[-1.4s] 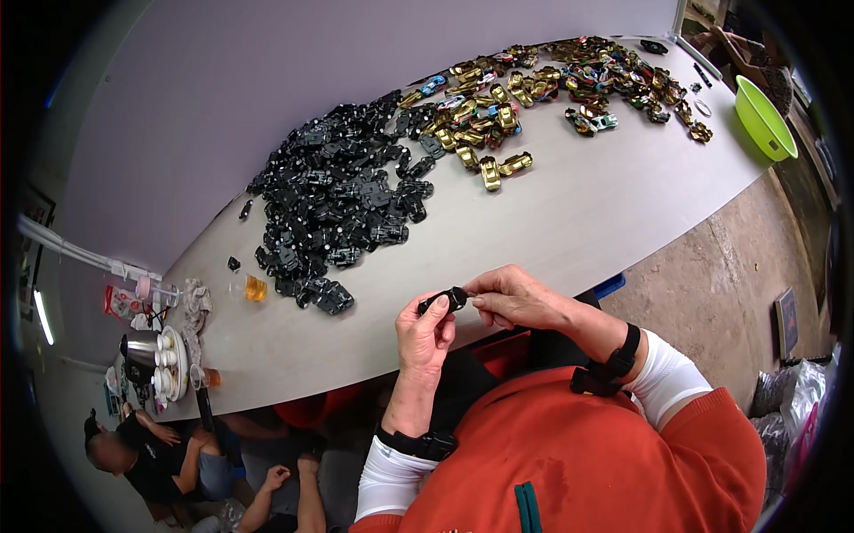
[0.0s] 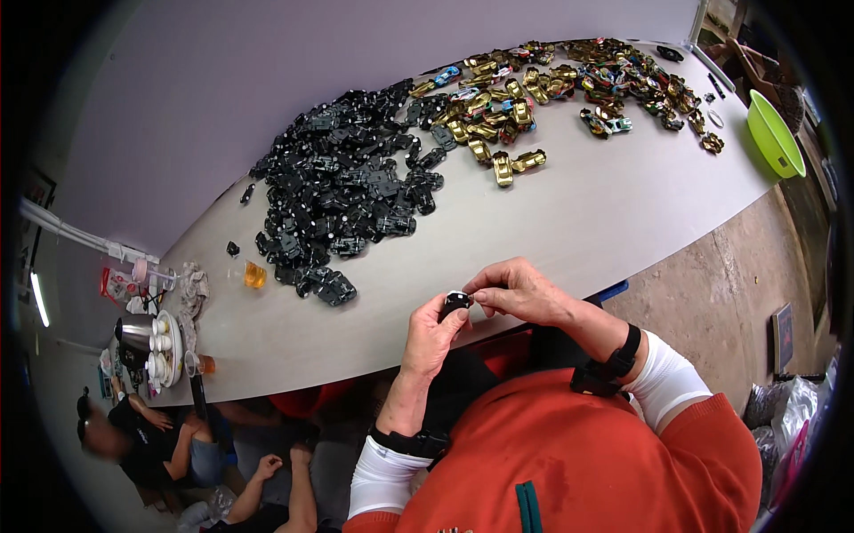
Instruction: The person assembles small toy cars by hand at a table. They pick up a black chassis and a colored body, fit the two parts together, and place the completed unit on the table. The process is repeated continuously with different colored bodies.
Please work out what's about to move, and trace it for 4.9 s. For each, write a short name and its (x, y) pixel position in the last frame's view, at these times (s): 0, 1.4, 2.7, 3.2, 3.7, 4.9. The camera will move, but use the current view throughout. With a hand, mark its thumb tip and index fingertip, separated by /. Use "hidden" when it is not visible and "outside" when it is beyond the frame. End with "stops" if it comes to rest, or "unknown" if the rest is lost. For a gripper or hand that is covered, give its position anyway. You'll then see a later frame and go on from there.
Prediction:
black toy car chassis: (396, 227) (396, 227) (465, 272) (455, 271) (447, 275) (475, 299)
green and gold car body: (528, 160) (528, 162) (547, 200) (546, 203) (508, 241) (479, 296)
left hand: (467, 308)/(469, 304) (454, 330)/(449, 313) (467, 279)/(455, 255) (455, 276)/(451, 258) (446, 284)/(441, 260) (489, 308)/(480, 281)
right hand: (475, 295)/(467, 298) (539, 166)/(536, 163) (483, 257)/(488, 264) (545, 205)/(541, 197) (506, 256)/(507, 239) (493, 316)/(480, 289)

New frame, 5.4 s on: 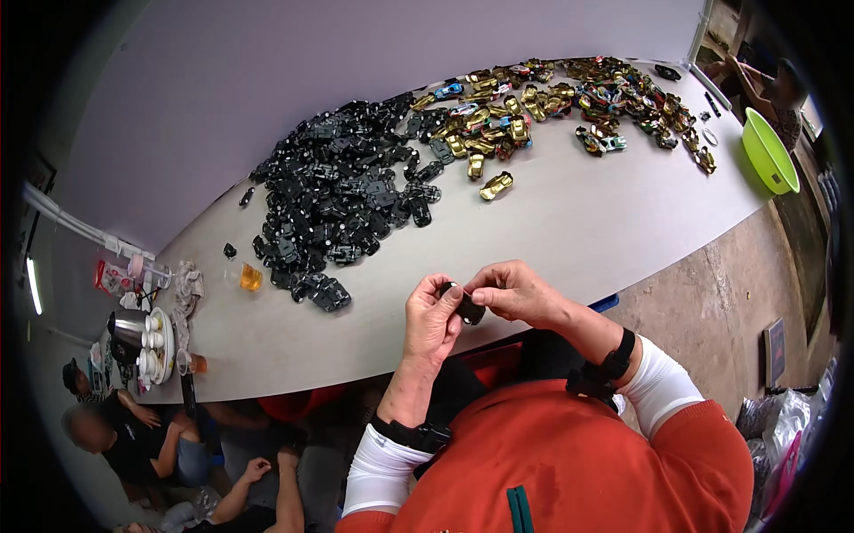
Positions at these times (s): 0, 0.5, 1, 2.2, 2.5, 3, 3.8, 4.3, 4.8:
black toy car chassis: (463, 305) (454, 282) (463, 310) (441, 284) (439, 290) (459, 312) hidden hidden hidden
black toy car chassis: (420, 213) (420, 213) (420, 213) (420, 213) (420, 213) (420, 213) (420, 213) (428, 277) (435, 296)
left hand: (454, 284)/(446, 286) (461, 278)/(450, 278) (477, 310)/(477, 300) (446, 277)/(442, 279) (450, 287)/(449, 282) (470, 317)/(473, 304) (501, 375)/(492, 357) (425, 276)/(426, 261) (413, 287)/(434, 277)
right hand: (475, 299)/(473, 296) (473, 297)/(477, 294) (478, 305)/(481, 296) (470, 290)/(469, 296) (484, 285)/(475, 291) (481, 301)/(475, 305) (444, 224)/(461, 214) (444, 299)/(445, 266) (509, 187)/(505, 185)

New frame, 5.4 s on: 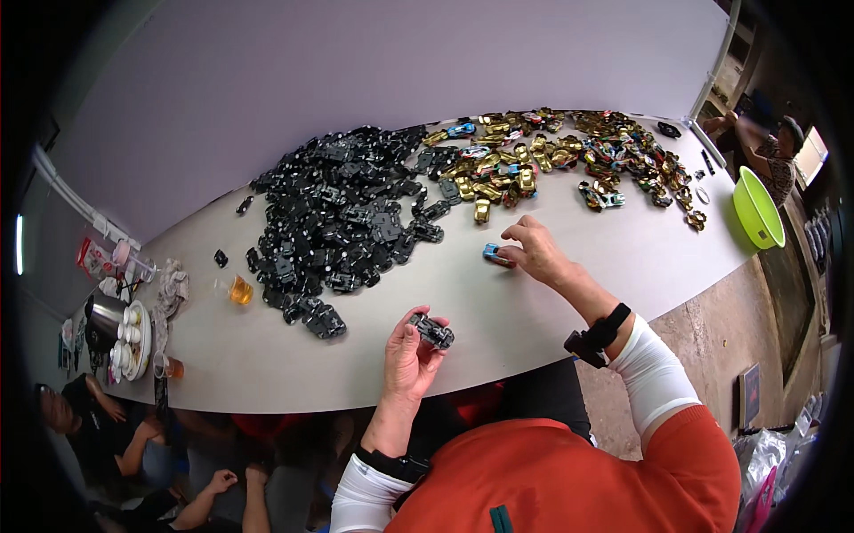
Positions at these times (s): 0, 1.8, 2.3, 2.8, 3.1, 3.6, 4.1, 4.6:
blue and gold car body: (498, 255) (454, 353) (449, 345) (445, 338) (442, 334) (458, 357) hidden hidden
black toy car chassis: (431, 330) (453, 356) (432, 343) (439, 341) (445, 346) (452, 362) (427, 333) (440, 335)
left hand: (408, 324)/(426, 308) (458, 364)/(455, 336) (424, 330)/(424, 337) (437, 328)/(429, 334) (459, 340)/(446, 337) (469, 363)/(464, 361) (425, 321)/(420, 329) (440, 324)/(430, 330)
right hand: (506, 253)/(508, 241) (467, 369)/(449, 342) (462, 341)/(457, 332) (458, 354)/(462, 354) (472, 342)/(469, 335) (462, 360)/(466, 349) (471, 350)/(459, 343) (466, 346)/(460, 345)

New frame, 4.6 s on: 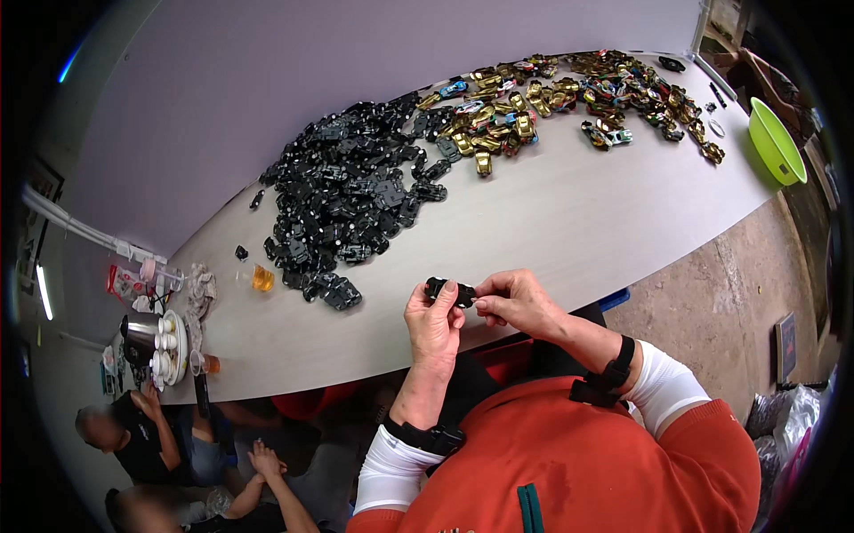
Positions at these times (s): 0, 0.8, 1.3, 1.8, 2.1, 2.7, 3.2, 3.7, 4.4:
black toy car chassis: (451, 292) (467, 309) (471, 315) hidden hidden hidden hidden hidden hidden
black toy car chassis: hidden hidden hidden hidden hidden hidden hidden (405, 272) (429, 255)
bunch of gold car bodies: (499, 129) (499, 129) (499, 129) (499, 129) (499, 129) (514, 139) (516, 148) (520, 169) (524, 162)
bunch of black chassis: (334, 289) (334, 289) (334, 289) (334, 289) (334, 289) (335, 300) (354, 268) (360, 255) (361, 262)
left hand: (449, 281)/(441, 288) (481, 310)/(481, 306) (485, 309)/(485, 310) (499, 343)/(497, 345) (494, 362)/(489, 344) (335, 286)/(279, 274) (364, 245)/(314, 248) (357, 257)/(338, 246) (386, 292)/(370, 278)
right hand: (479, 301)/(474, 301) (490, 304)/(482, 303) (489, 299)/(482, 301) (532, 212)/(530, 215) (504, 114)/(499, 106) (484, 126)/(474, 122) (499, 135)/(489, 130) (510, 164)/(488, 155) (439, 259)/(443, 257)

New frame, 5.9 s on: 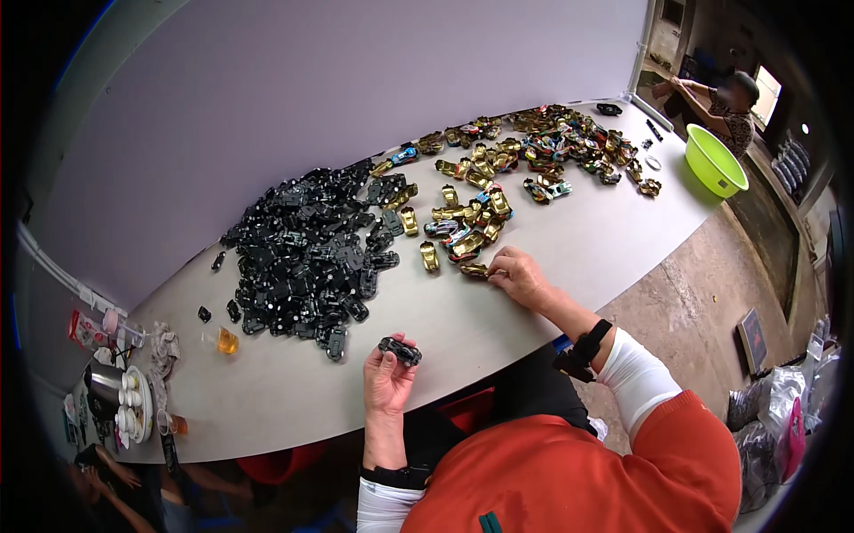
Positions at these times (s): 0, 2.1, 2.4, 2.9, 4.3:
black toy car chassis: (399, 350) (423, 359) (425, 362) (434, 370) (424, 360)
red and gold car body: (474, 270) (425, 351) (426, 357) (429, 359) hidden
left hand: (388, 352)/(397, 337) (429, 368)/(423, 347) (430, 372)/(423, 350) (429, 357)/(423, 349) (429, 355)/(423, 350)
right hand: (489, 275)/(489, 265) (440, 359)/(418, 336) (441, 372)/(414, 349) (438, 358)/(430, 348) (440, 339)/(439, 330)

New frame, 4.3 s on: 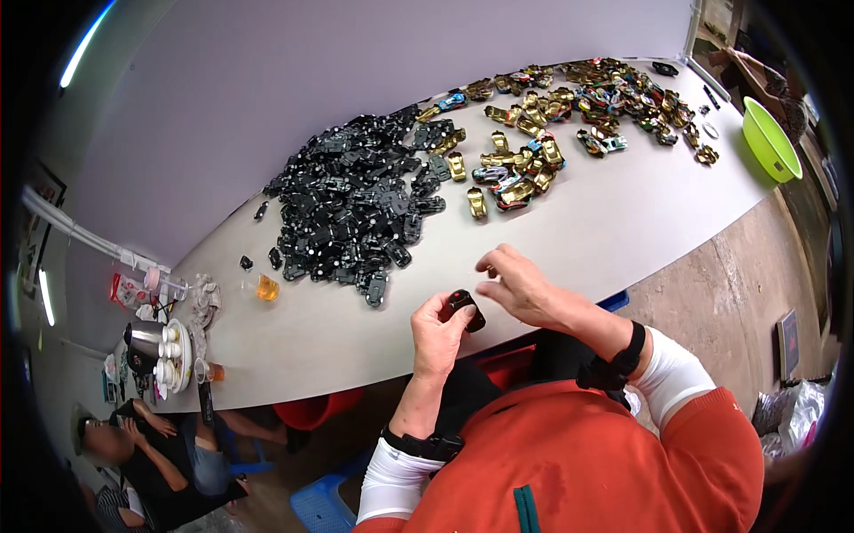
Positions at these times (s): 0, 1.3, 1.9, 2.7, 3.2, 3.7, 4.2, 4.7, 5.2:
black toy car chassis: (466, 310) (453, 295) (469, 308) hidden hidden hidden hidden hidden hidden
black toy car chassis: (398, 255) (398, 255) (398, 255) (398, 255) (414, 286) (412, 292) (434, 283) (441, 284) (441, 291)
multicolored gold car body: (476, 204) (476, 204) (476, 204) (476, 204) (476, 204) (456, 219) (461, 267) (472, 257) (471, 278)
left hand: (471, 306)/(466, 300) (450, 287)/(444, 289) (479, 304)/(476, 294) (507, 371)/(504, 356) (415, 288)/(416, 276) (406, 291)/(415, 282) (423, 282)/(434, 273) (435, 291)/(440, 272) (434, 298)/(441, 276)
right hand: (484, 289)/(484, 280) (480, 306)/(477, 307) (483, 292)/(476, 291) (433, 269)/(446, 258) (431, 293)/(432, 280) (470, 225)/(473, 223) (477, 263)/(467, 247) (482, 270)/(476, 256) (477, 291)/(469, 274)

